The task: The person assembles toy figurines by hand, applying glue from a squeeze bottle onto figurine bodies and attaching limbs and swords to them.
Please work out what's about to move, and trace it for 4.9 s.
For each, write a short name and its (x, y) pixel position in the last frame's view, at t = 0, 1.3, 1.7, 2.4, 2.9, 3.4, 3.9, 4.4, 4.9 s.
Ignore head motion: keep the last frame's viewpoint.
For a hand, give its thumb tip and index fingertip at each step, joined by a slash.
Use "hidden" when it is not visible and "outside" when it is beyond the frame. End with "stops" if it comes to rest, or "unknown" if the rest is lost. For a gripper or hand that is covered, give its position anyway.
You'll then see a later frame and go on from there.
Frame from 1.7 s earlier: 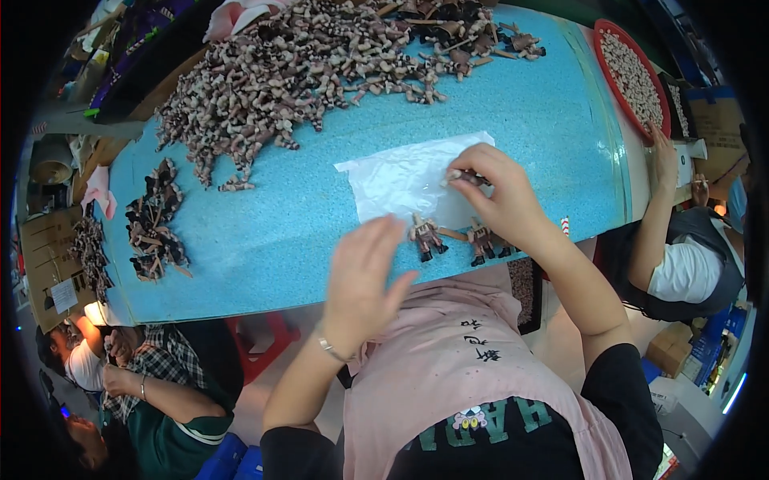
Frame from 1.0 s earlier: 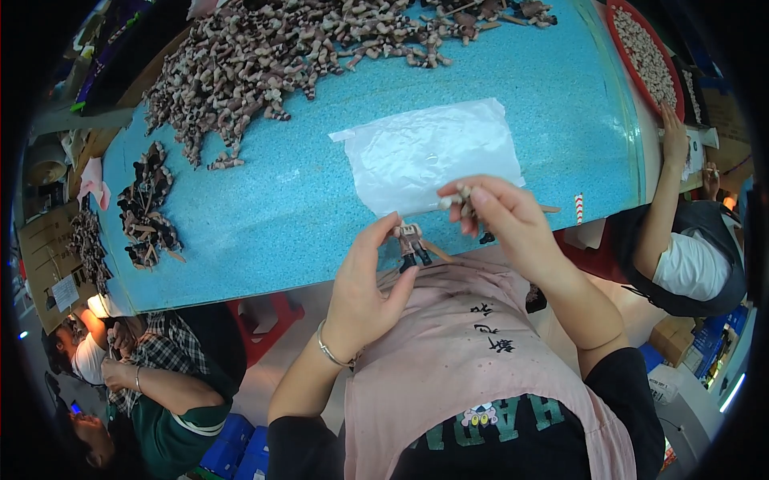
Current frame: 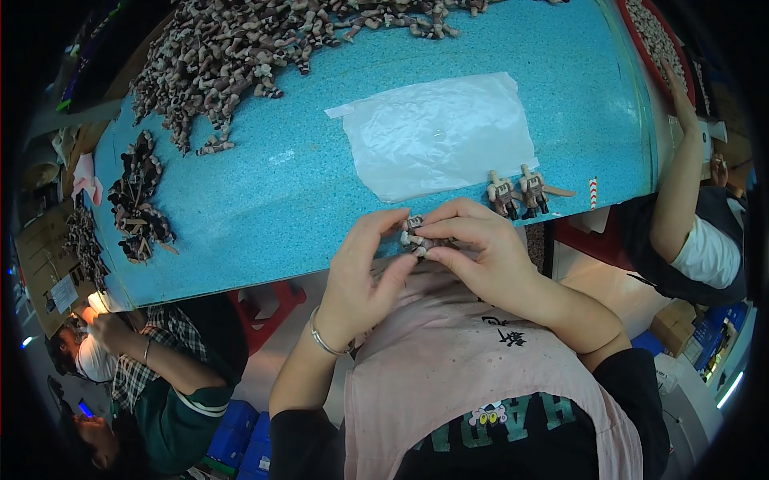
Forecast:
figurine body with sword: (413, 229) (434, 265) (422, 250) (413, 262) (376, 239) (375, 248) (384, 243) (152, 227) hidden
figurine limb piece: (418, 244) (421, 267) (419, 262) (414, 277) (380, 254) (380, 260) (387, 257) hidden hidden
figurine limb piece: hidden hidden hidden hidden hidden (469, 79) (476, 120) (525, 167) (543, 166)
left hand: (414, 259)/(404, 213) (424, 271)/(424, 252) (430, 277)/(416, 223) (432, 301)/(425, 248) (389, 277)/(382, 238) (389, 280)/(382, 239) (397, 278)/(390, 237) (165, 207)/(155, 197) (355, 217)/(339, 171)
right hand: (434, 252)/(424, 232) (443, 262)/(451, 277) (434, 281)/(434, 239) (432, 279)/(408, 237) (467, 40)/(447, 30) (469, 90)/(464, 73) (468, 128)/(466, 117) (535, 147)/(505, 144) (557, 166)/(532, 152)

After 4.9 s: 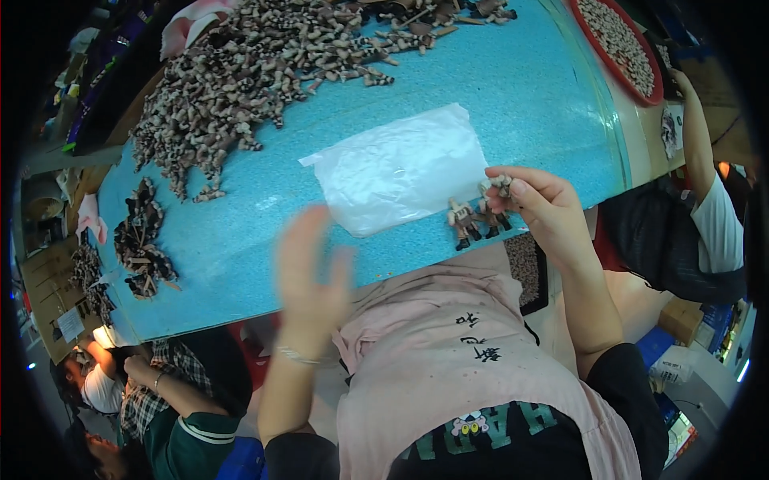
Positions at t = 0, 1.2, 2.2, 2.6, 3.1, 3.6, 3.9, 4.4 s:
figurine body with sword: (463, 222) (400, 266) (416, 270) (420, 269) (416, 269) (419, 272) (419, 272) (434, 278)
figurine limb piece: (499, 186) (410, 279) (425, 287) (427, 287) (424, 290) (428, 295) (428, 295) (442, 293)
left hand: (333, 252)/(314, 213) (407, 296)/(394, 249) (409, 293)/(405, 269) (411, 293)/(408, 270) (409, 292)/(409, 273) (415, 297)/(416, 270) (415, 296)/(417, 269) (432, 297)/(434, 267)
right hand: (511, 183)/(488, 174) (422, 288)/(408, 270) (436, 298)/(421, 280) (435, 300)/(422, 280) (434, 300)/(419, 284) (439, 306)/(426, 288) (440, 307)/(426, 288) (452, 303)/(444, 285)

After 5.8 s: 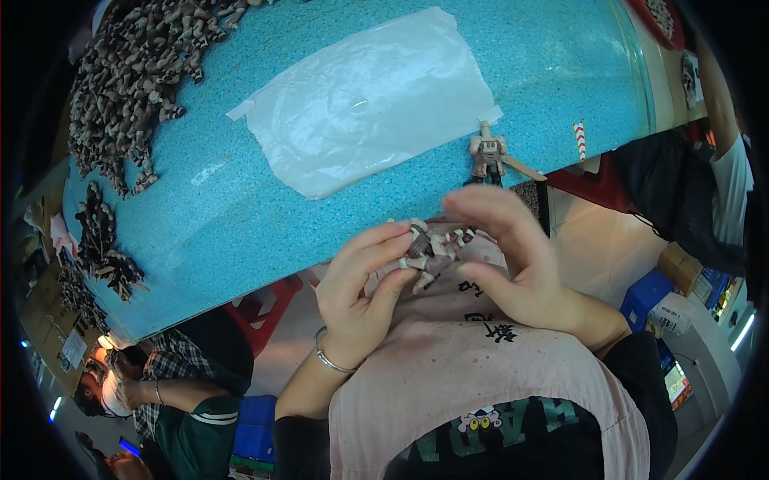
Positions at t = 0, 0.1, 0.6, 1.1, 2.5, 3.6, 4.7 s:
figurine body with sword: (423, 244) (428, 248) (438, 277) (451, 292) (293, 236) (77, 288) hidden
figurine limb piece: (437, 254) (445, 259) (426, 273) (439, 283) (302, 252) hidden hidden
figurine limb piece: hidden hidden hidden hidden hidden (462, 19) (523, 83)
left hand: (417, 269)/(409, 238) (418, 276)/(408, 247) (413, 304)/(398, 279) (448, 308)/(439, 281) (315, 283)/(293, 233) (84, 266)/(72, 268) (469, 192)/(490, 129)
right hand: (459, 266)/(455, 223) (469, 260)/(479, 188) (463, 275)/(461, 292) (459, 296)/(471, 289) (394, 45)/(370, 20) (472, 32)/(457, 6) (517, 72)/(508, 71)

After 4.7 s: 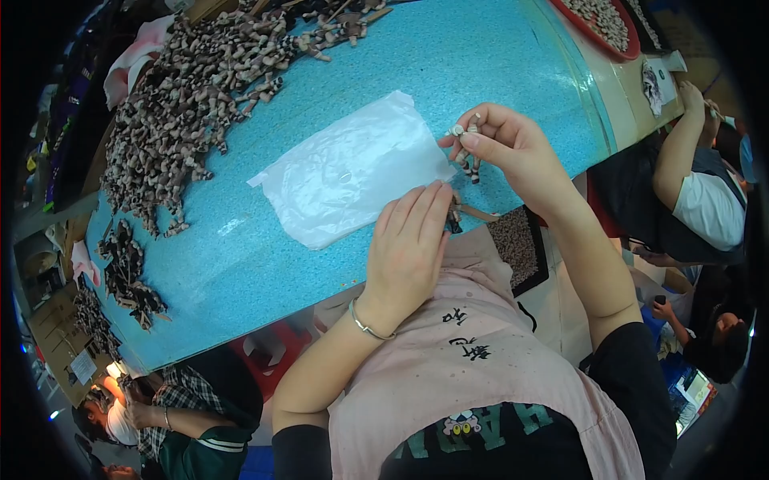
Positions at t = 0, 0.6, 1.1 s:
figurine body with sword: (453, 215) (411, 258) (407, 250)
figurine limb piece: (467, 144) (435, 224) (413, 264)
left hand: (441, 239)/(447, 185) (422, 281)/(390, 227) (427, 280)/(395, 226)
right hand: (461, 137)/(456, 136) (444, 224)/(423, 210) (434, 267)/(408, 250)

